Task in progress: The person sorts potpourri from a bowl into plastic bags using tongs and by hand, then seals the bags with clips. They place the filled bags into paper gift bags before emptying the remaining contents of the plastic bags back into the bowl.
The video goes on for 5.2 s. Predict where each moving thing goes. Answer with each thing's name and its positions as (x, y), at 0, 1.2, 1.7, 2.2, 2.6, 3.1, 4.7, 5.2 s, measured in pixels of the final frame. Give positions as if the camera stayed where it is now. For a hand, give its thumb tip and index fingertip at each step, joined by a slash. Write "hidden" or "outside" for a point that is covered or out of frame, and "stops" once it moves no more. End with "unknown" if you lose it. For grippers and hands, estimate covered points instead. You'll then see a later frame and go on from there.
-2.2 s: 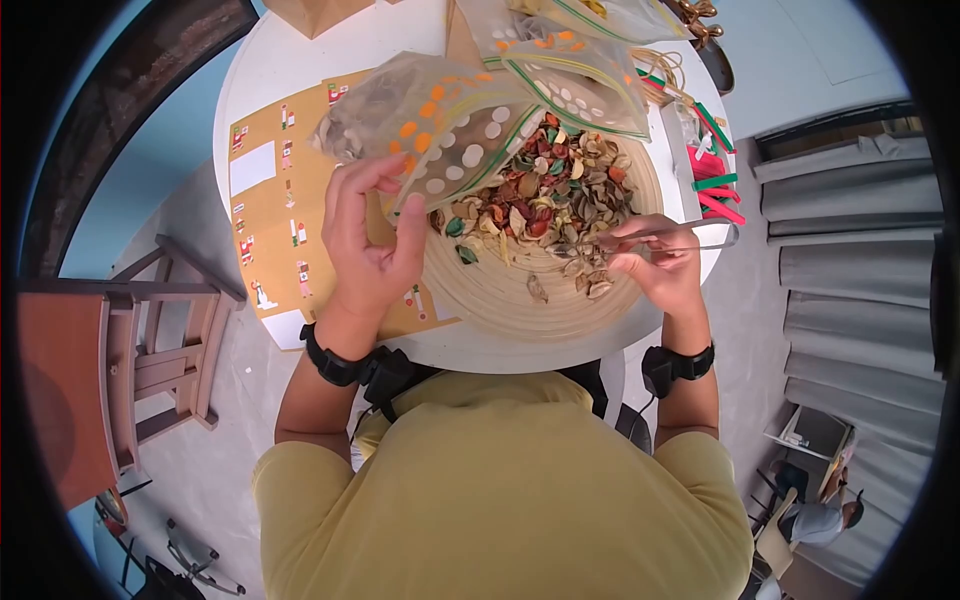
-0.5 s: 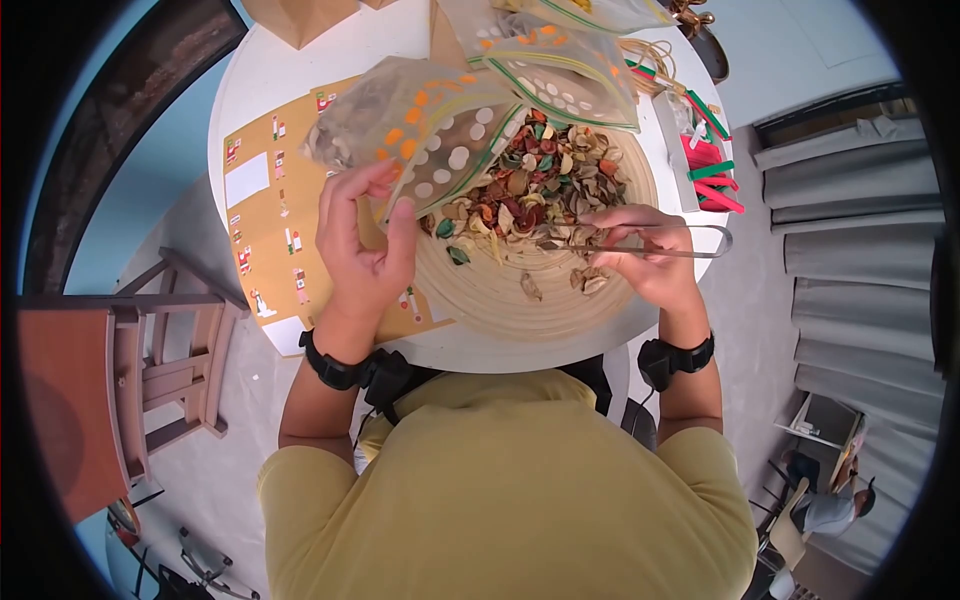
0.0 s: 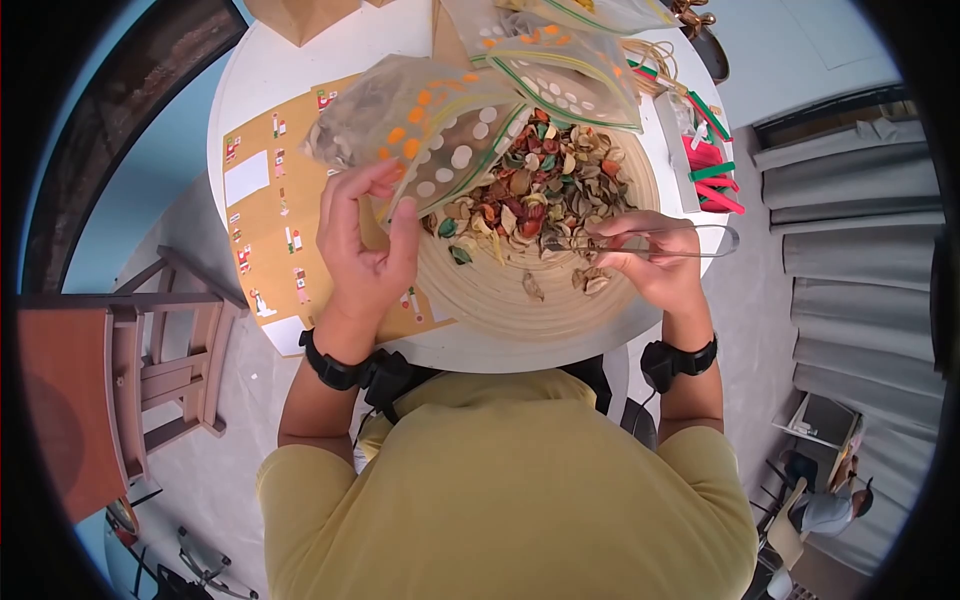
right hand: (597, 259)/(608, 240) (617, 268)/(649, 231) (619, 270)/(653, 229) (619, 275)/(651, 230) (609, 272)/(650, 246) (600, 274)/(640, 255) (600, 277)/(634, 254) (599, 282)/(633, 250)

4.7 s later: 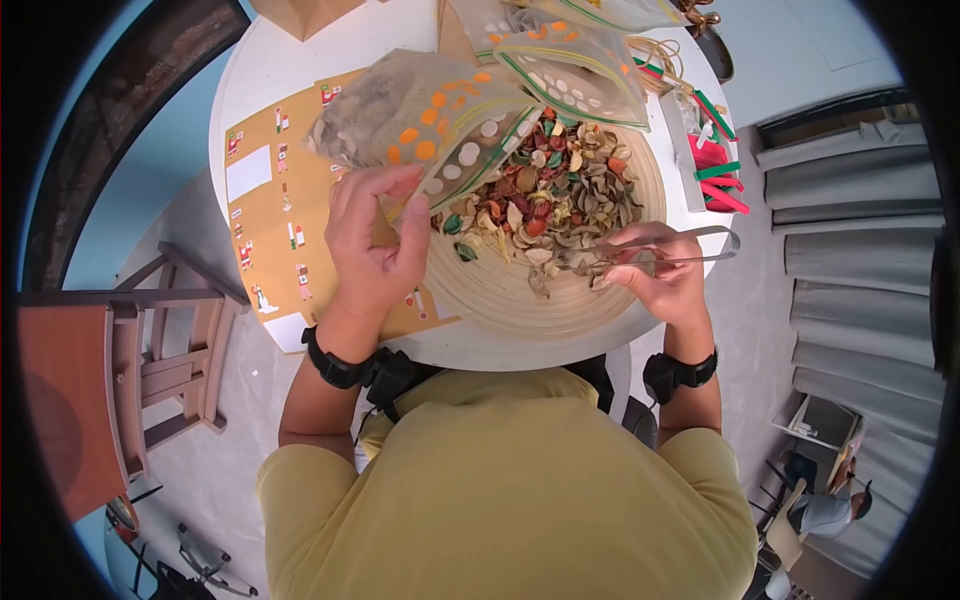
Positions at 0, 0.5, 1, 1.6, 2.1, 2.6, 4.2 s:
metal tongs: (651, 252) (654, 258) (653, 257) (676, 203) (655, 252) (678, 172) (696, 238)
right hand: (607, 276)/(641, 253) (605, 280)/(640, 249) (605, 277)/(648, 263) (624, 217)/(646, 189) (607, 265)/(635, 247) (607, 194)/(637, 183) (654, 256)/(666, 250)

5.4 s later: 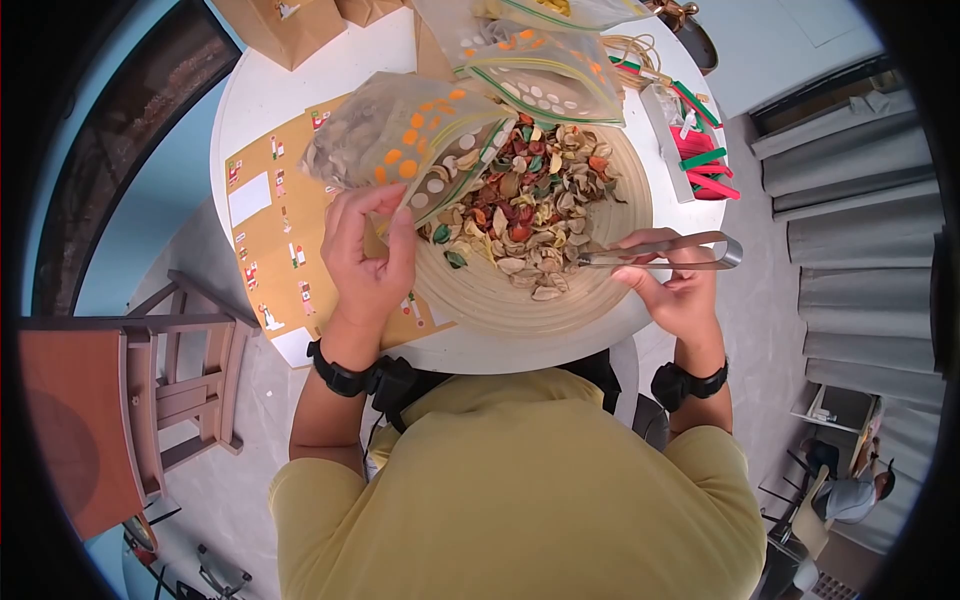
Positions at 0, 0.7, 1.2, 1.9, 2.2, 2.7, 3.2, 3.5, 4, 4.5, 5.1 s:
metal tongs: (660, 255) (652, 243) (633, 231) (659, 232) (649, 217) (660, 187) (685, 172) (686, 234) (702, 228) (706, 240) (702, 240)
dotted zip bag of beige petals: (410, 142) (409, 141) (405, 140) (409, 139) (410, 139) (406, 139) (408, 139) (413, 141) (442, 141) (379, 73) (475, 122)
right hand: (615, 272)/(656, 257) (607, 266)/(620, 254) (587, 258)/(597, 244) (614, 250)/(631, 240) (601, 242)/(613, 233) (614, 204)/(625, 197) (638, 179)/(655, 162) (648, 239)/(668, 227) (720, 223)/(698, 217) (722, 234)/(700, 229) (718, 235)/(699, 225)

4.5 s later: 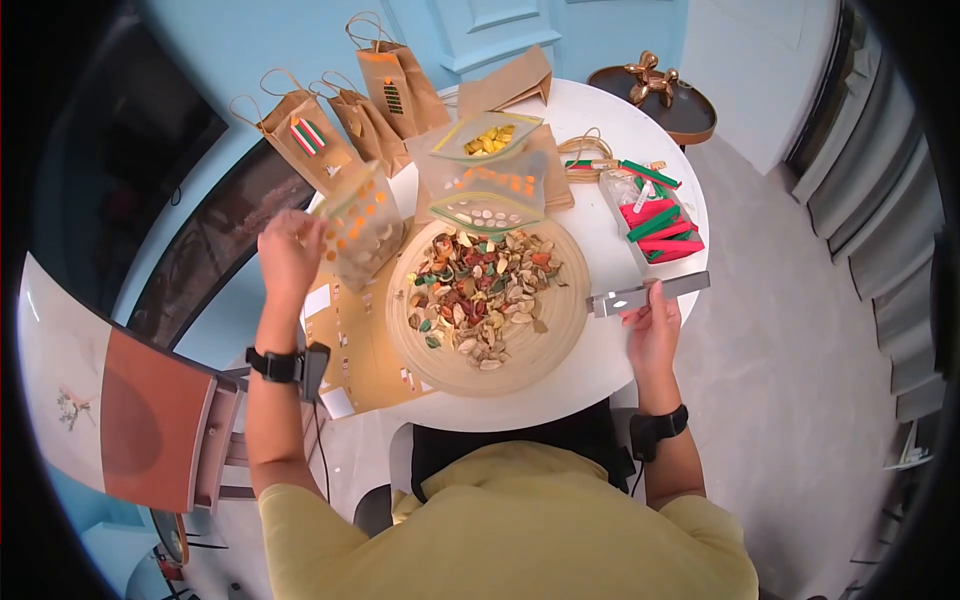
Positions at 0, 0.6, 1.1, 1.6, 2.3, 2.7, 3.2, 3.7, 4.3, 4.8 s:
metal tongs: (650, 294) (647, 296) (648, 297) (651, 301) (646, 302) (573, 292) (554, 288) (543, 291) (530, 286) (525, 276)
dotted zip bag of beige petals: (357, 225) (408, 246) (392, 229) (392, 234) (407, 223) (411, 220) (412, 219) (415, 217) (420, 214) (424, 211)
left hand: (320, 225)/(313, 226) (387, 273)/(381, 269) (370, 258)/(357, 213) (347, 206)/(343, 198) (373, 220)/(381, 219) (368, 219)/(380, 223) (369, 218)/(382, 227) stops
right hand: (661, 283)/(645, 286) (660, 286)/(645, 283) (650, 289)/(644, 282) (640, 302)/(638, 286) (640, 301)/(632, 290) (530, 314)/(540, 291) (520, 321)/(528, 299) (508, 322)/(516, 303) (501, 318)/(507, 299) (496, 307)/(503, 289)

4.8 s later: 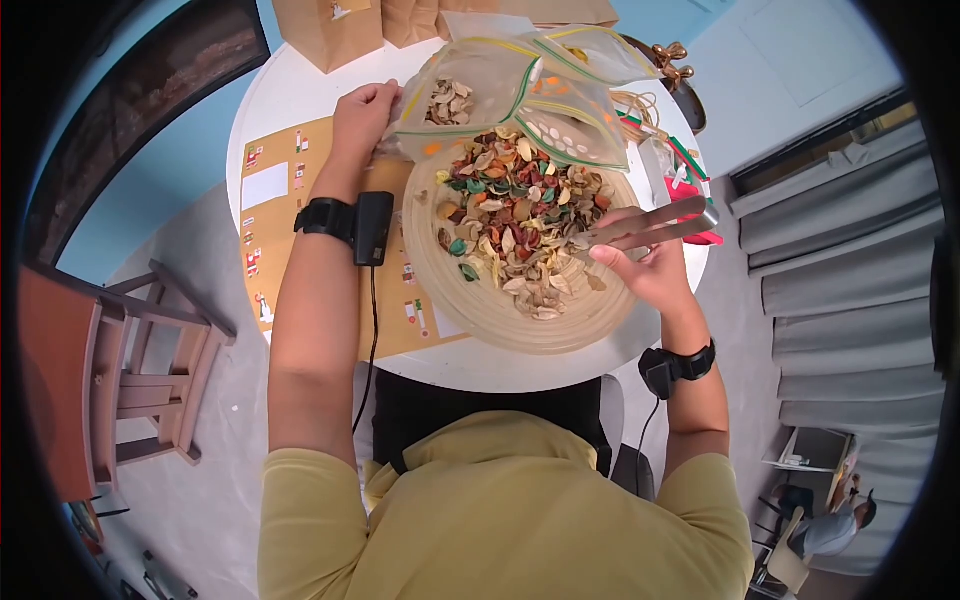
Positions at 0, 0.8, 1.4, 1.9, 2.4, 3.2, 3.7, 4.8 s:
metal tongs: (642, 229) (636, 258) (663, 222) (660, 86) (622, 230) (644, 68) (605, 217) (651, 161)
right hand: (592, 252)/(603, 233) (592, 273)/(600, 239) (605, 240)/(617, 231) (577, 122)/(584, 85) (579, 261)/(586, 248) (615, 71)/(613, 67) (566, 255)/(570, 245) (600, 187)/(604, 183)

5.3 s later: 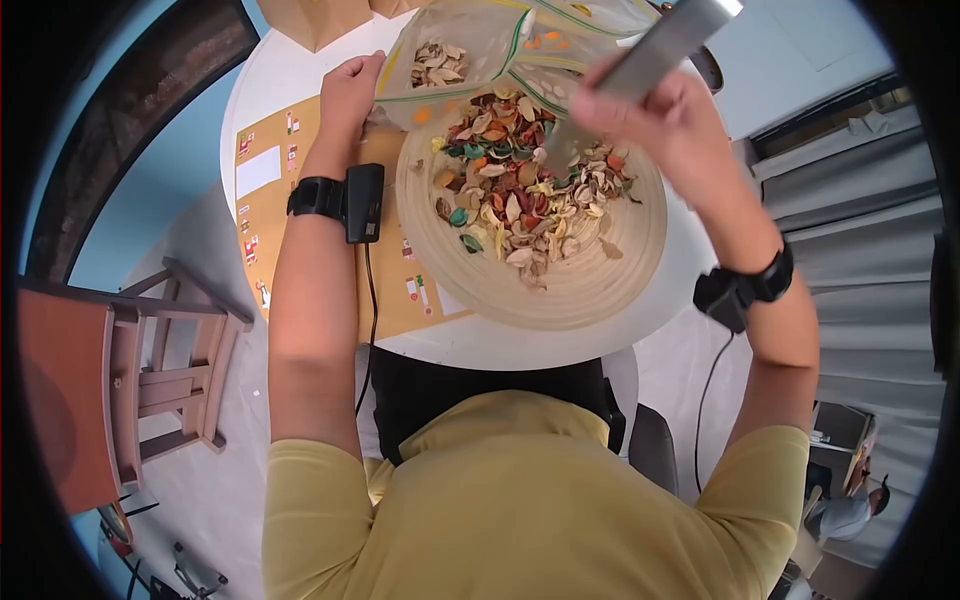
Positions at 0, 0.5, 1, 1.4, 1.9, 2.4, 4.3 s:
metal tongs: (638, 75) (612, 191) (635, 166) outside (661, 215) (586, 239) (621, 216)
right hand: (579, 101)/(586, 92) (557, 229)/(570, 214) (578, 200)/(582, 194) outside (612, 252)/(622, 214) (537, 270)/(543, 221) (579, 258)/(591, 219)

